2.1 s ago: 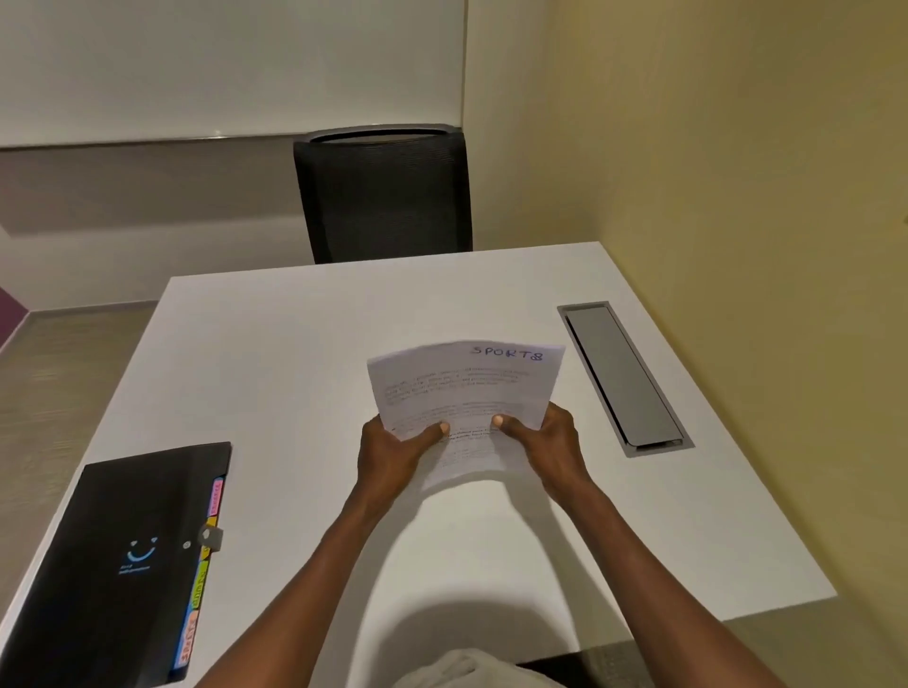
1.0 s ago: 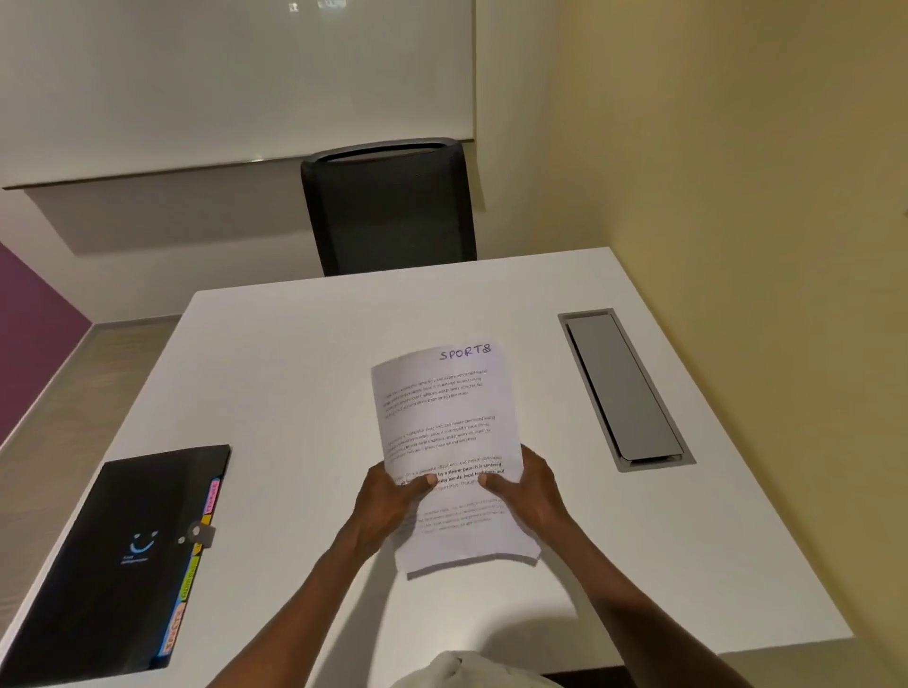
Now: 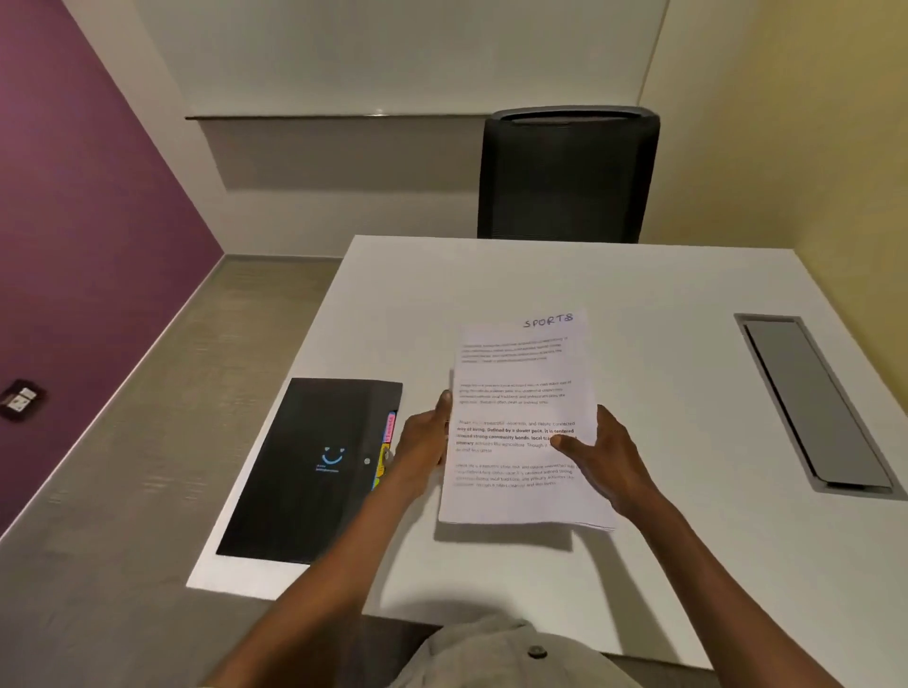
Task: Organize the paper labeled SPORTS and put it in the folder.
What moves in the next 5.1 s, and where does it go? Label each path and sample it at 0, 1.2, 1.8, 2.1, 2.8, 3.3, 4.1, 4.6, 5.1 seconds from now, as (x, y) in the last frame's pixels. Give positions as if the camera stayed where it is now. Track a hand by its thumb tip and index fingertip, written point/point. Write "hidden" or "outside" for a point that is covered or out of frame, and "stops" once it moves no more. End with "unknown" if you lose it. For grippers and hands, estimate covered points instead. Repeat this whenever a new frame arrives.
white papers labeled SPORTS: (524, 418) (515, 383) (549, 404) (593, 397) (598, 386) (596, 389) (629, 414) (631, 433) (641, 403)
black accordion folder with blue dividers: (316, 465) (450, 449) (498, 471) (542, 468) (538, 439) (529, 431) (499, 420) (491, 422) (484, 409)
left hand: (458, 391)/(461, 428) (429, 370)/(423, 388) (530, 370)/(515, 391) (484, 363)/(478, 355) (553, 408)/(464, 380) (489, 395)/(486, 399) (504, 393)/(499, 391) (496, 398)/(491, 395) (481, 387)/(476, 376)
right hand: (555, 437)/(566, 410) (534, 371)/(527, 370) (539, 391)/(543, 392) (591, 409)/(597, 427) (579, 394)/(605, 419) (578, 387)/(602, 410) (633, 424)/(620, 413) (673, 454)/(673, 434) (675, 434)/(680, 411)

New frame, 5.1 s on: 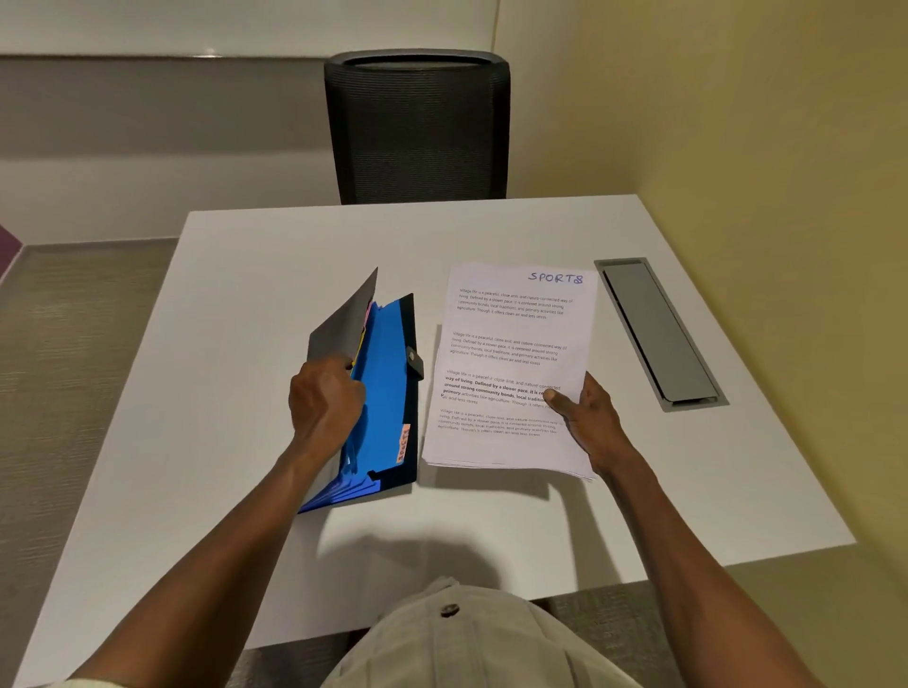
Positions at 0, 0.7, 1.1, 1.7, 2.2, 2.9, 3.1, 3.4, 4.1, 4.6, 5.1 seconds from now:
white papers labeled SPORTS: (514, 367) (543, 336) (458, 324) (380, 363) (352, 389) (343, 408) (337, 410) (342, 411) (370, 410) (407, 400) (418, 399)
black accordion folder with blue dividers: (363, 399) (363, 409) (357, 407) (341, 408) (343, 401) (335, 407) (332, 407) (335, 410) (357, 423) (399, 411) (415, 415)
left hand: (352, 379)/(345, 367) (360, 386)/(353, 378) (349, 387)/(344, 392) (326, 379)/(319, 371) (319, 390)/(308, 370) (309, 394)/(297, 373) (306, 395)/(294, 374) (306, 398)/(298, 379) (349, 399)/(339, 398) (381, 395)/(374, 395) (394, 400)/(384, 387)
right hand: (545, 393)/(549, 369) (570, 368)/(580, 342) (502, 342)/(515, 302) (395, 353)/(408, 312) (353, 384)/(365, 349) (347, 414)/(353, 372) (347, 408)/(357, 362) (341, 418)/(355, 367) (412, 400)/(409, 359) (442, 364)/(444, 353) (418, 399)/(441, 375)

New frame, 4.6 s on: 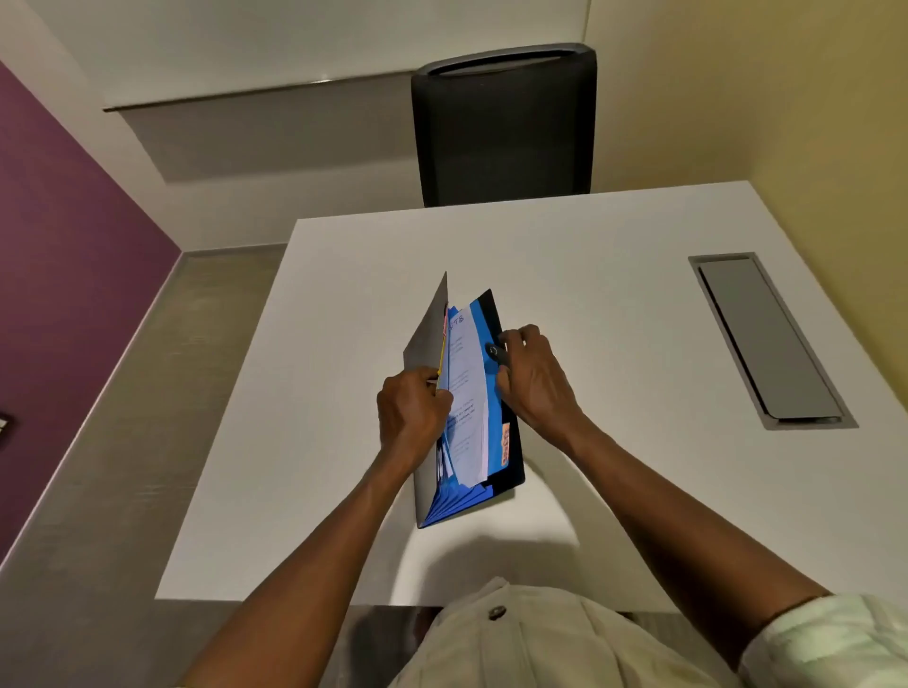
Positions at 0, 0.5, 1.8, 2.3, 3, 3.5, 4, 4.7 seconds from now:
black accordion folder with blue dividers: (460, 404) (476, 409) (472, 395) (490, 409) (487, 406) (485, 415) stops
left hand: (443, 388)/(437, 387) (454, 393)/(446, 380) (459, 379)/(449, 379) (514, 394)/(497, 384) (488, 462)/(495, 414) (488, 474)/(494, 422) (486, 475)/(495, 422) (482, 469)/(493, 425)
right hand: (504, 361)/(507, 351) (480, 394)/(505, 372) (533, 349)/(539, 348) (560, 381)/(561, 383) (535, 394)/(534, 397) (528, 422)/(534, 410) (526, 416)/(528, 412) (529, 411)/(531, 412)

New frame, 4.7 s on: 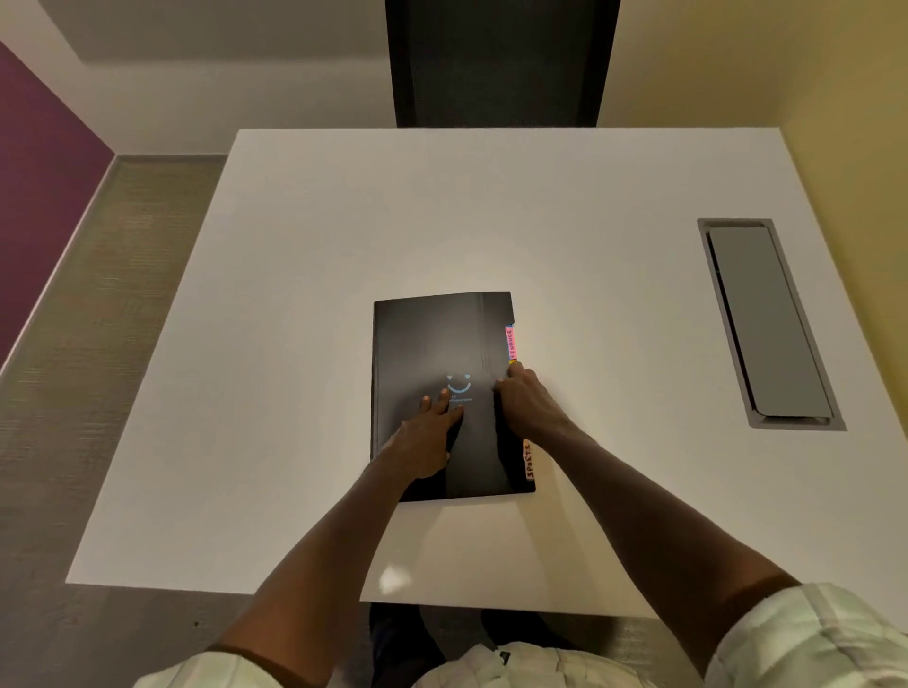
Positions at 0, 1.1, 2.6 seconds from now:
black accordion folder with blue dividers: (450, 394) (404, 397) (201, 411)
left hand: (442, 453)/(458, 403) (324, 402)/(323, 389) (122, 435)/(136, 408)
right hand: (500, 392)/(501, 392) (462, 412)/(483, 392) (271, 438)/(277, 418)

